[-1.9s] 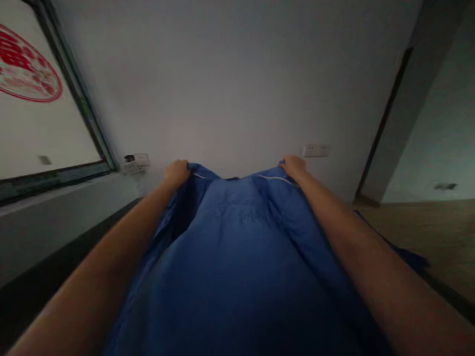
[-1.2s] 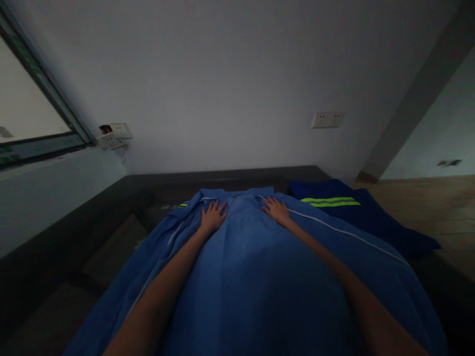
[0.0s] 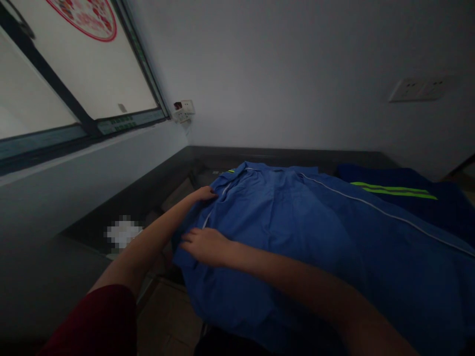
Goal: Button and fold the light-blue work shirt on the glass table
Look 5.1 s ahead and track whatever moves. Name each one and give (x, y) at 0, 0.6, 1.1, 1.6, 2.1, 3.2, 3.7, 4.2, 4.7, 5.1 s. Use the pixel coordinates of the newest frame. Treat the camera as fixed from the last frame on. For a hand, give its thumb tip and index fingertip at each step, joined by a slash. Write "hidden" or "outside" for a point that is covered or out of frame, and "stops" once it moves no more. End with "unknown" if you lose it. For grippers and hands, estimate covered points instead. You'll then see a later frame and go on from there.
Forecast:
light-blue work shirt: (289, 237) (292, 237) (300, 236) (304, 233) (300, 230) (301, 234) (292, 242) (276, 211) (301, 242) (297, 244)
left hand: (217, 197)/(214, 198) (217, 188)/(216, 188) (277, 204)/(278, 199) (286, 215)/(286, 207) (222, 242)/(230, 225) (230, 248)/(245, 239) (350, 200)/(357, 202) (369, 198)/(383, 196) (361, 187)/(367, 187) (327, 170)/(327, 169)
right hand: (191, 250)/(184, 249) (210, 237)/(203, 237) (279, 271)/(273, 273) (270, 292)/(270, 289) (287, 288)/(277, 278) unknown

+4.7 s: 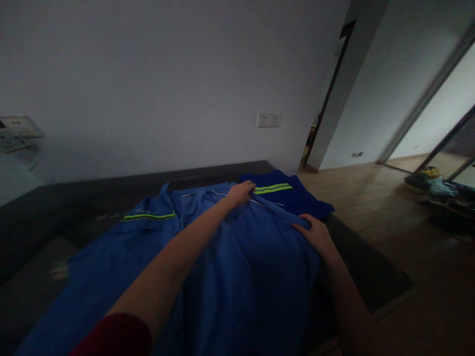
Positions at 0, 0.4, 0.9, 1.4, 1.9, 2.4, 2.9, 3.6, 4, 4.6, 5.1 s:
light-blue work shirt: (215, 269) (206, 277) (182, 297) (176, 291) (184, 286) (186, 293) (189, 284) (187, 276) (188, 278) (188, 274) (186, 274)
left hand: (250, 194)/(254, 193) (222, 187)/(222, 186) (188, 213)/(189, 213) (183, 243)/(190, 236) (179, 244)/(185, 241) (180, 260)/(190, 255) (173, 222)/(178, 216) (183, 225)/(182, 222) (183, 223)/(182, 222) (186, 218)/(186, 218) (186, 219)/(185, 218)
right hand: (295, 223)/(296, 220) (303, 228)/(307, 226) outside outside (196, 248)/(194, 238) (206, 267)/(199, 253) (195, 218)/(190, 215) (194, 222)/(188, 220) (198, 219)/(188, 213) (195, 214)/(193, 213) (193, 213)/(191, 211)

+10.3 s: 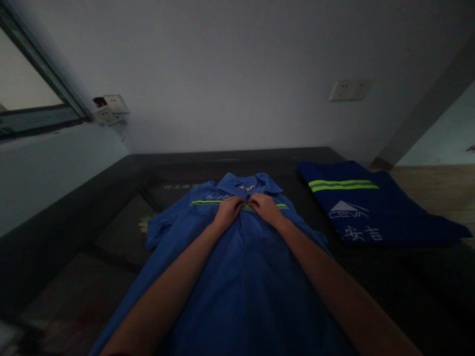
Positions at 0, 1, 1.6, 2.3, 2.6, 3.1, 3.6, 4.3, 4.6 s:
light-blue work shirt: (242, 259) (243, 259) (243, 259) (243, 259) (244, 260) (243, 260) (241, 261) (241, 266) (240, 275)
left hand: (241, 204)/(245, 203) (244, 203)/(243, 208) (245, 198)/(244, 207) (245, 199)/(245, 205) (246, 201)/(245, 205) (246, 205)/(244, 209) (244, 203)/(243, 208) (238, 203)/(241, 199) (235, 225)/(238, 223)
right hand: (249, 203)/(249, 205) (248, 205)/(247, 207) (249, 200)/(248, 203) (249, 196)/(251, 200) (248, 196)/(251, 200) (248, 199)/(251, 201) (247, 199)/(250, 201) (244, 217)/(244, 218) (241, 240)/(244, 232)

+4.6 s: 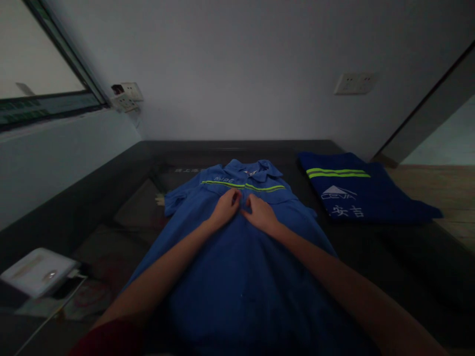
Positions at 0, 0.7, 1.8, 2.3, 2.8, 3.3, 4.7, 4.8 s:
left hand: (239, 199)/(242, 197) (242, 210)/(247, 206) (247, 203)/(248, 204) (247, 202)/(249, 204) (249, 205)/(251, 206) (249, 205)/(251, 205) (247, 203)/(246, 206) (247, 204)/(247, 206)
right hand: (243, 211)/(246, 205) (256, 201)/(257, 201) (255, 202)/(254, 202) (258, 198)/(253, 199) (256, 203)/(252, 206) (255, 205)/(255, 206) stops

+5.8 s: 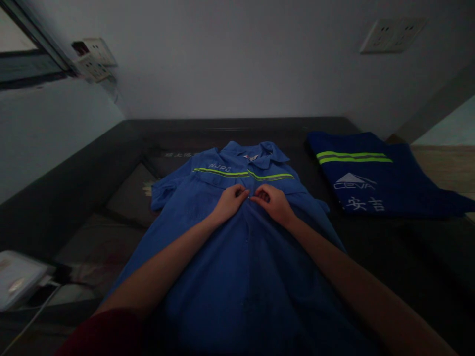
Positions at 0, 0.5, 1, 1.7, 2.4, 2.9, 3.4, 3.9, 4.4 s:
left hand: (250, 192)/(247, 199) (250, 192)/(247, 199) (253, 200)/(244, 202) (246, 197)/(247, 185) (246, 198)/(250, 197) (244, 199)/(249, 193) (236, 230)/(227, 229) (241, 225)/(237, 221) (240, 244)/(238, 237)
right hand: (252, 196)/(255, 197) (252, 196)/(255, 200) (255, 195)/(256, 200) (255, 195)/(254, 196) (252, 203)/(251, 201) (260, 201)/(256, 198) (263, 235)/(271, 238) (266, 226)/(275, 230) (247, 246)/(258, 245)

